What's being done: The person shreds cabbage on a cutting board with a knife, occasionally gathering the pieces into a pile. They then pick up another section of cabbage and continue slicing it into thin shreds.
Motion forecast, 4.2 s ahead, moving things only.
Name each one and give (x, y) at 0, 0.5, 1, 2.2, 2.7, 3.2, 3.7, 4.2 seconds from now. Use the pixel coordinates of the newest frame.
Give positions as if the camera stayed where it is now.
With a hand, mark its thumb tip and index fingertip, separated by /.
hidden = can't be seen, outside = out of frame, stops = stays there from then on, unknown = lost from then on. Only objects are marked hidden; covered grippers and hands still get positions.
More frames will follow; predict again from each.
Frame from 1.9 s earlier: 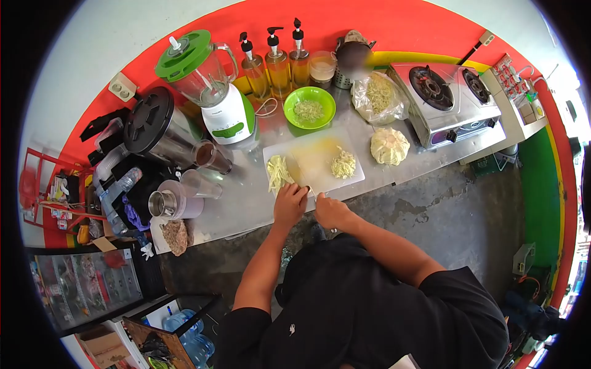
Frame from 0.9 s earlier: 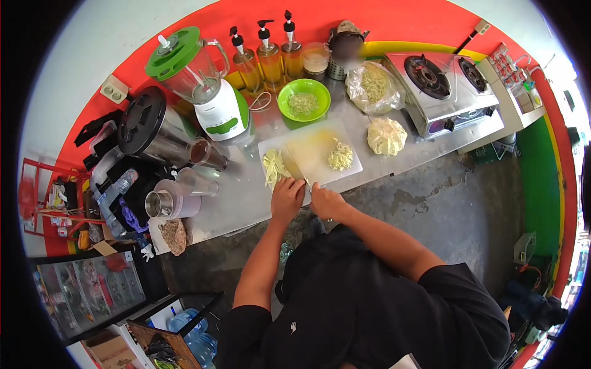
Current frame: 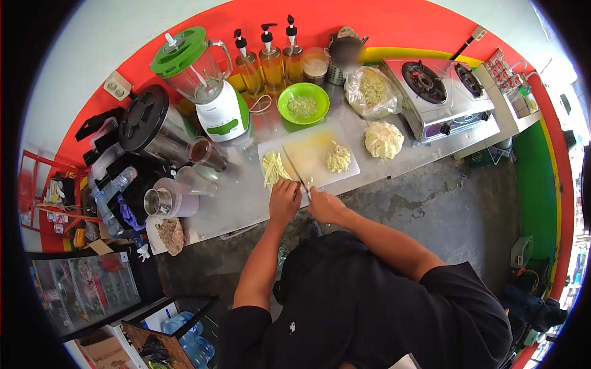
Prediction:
kitchen knife: (299, 177) (323, 163) (310, 175) (322, 167) (323, 169) (319, 169) (316, 163) (317, 165)
small bunch of cabbage strips: hidden hidden (283, 180) (300, 178) (308, 177) (306, 177) hidden hidden
left hand: (300, 186)/(299, 185) (287, 183)/(284, 176) (289, 181)/(288, 177) (321, 177)/(320, 175) (321, 176)/(321, 176) (320, 177)/(320, 179) (318, 174)/(319, 174) (318, 175)/(318, 174)
right hand: (311, 202)/(318, 194) (330, 193)/(336, 183) (326, 201)/(331, 192) (335, 193)/(340, 186) (338, 196)/(341, 188) (335, 193)/(337, 185) (331, 189)/(336, 181) (334, 186)/(337, 178)

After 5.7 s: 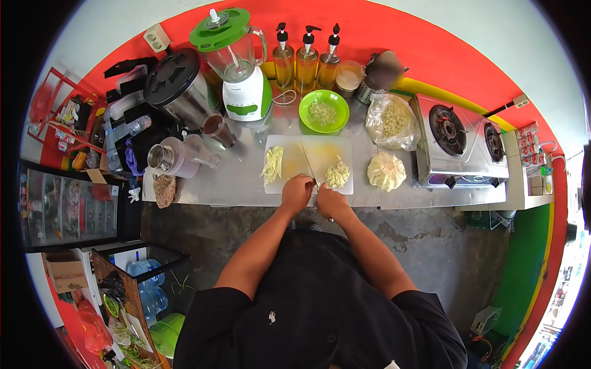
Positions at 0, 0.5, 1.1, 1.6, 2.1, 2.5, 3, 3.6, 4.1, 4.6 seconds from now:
kitchen knife: (311, 170) (311, 171) (310, 171) (310, 167) (318, 178) (312, 184) (309, 184) (309, 178) (308, 179) (306, 173)
left hand: (313, 182)/(313, 183) (311, 184)/(313, 184) (310, 182)/(312, 182) (307, 182)/(311, 182) (302, 188)/(304, 186) (308, 186)/(308, 185) (308, 188)/(308, 185) (305, 187)/(307, 185) stops
right hand: (322, 197)/(327, 189) (322, 201)/(326, 193) (321, 201)/(324, 193) (317, 196)/(323, 190) (324, 202)/(329, 200) (318, 200)/(321, 208) (314, 199)/(319, 210) (313, 196)/(320, 204) (310, 197)/(318, 206) (309, 191)/(316, 200)

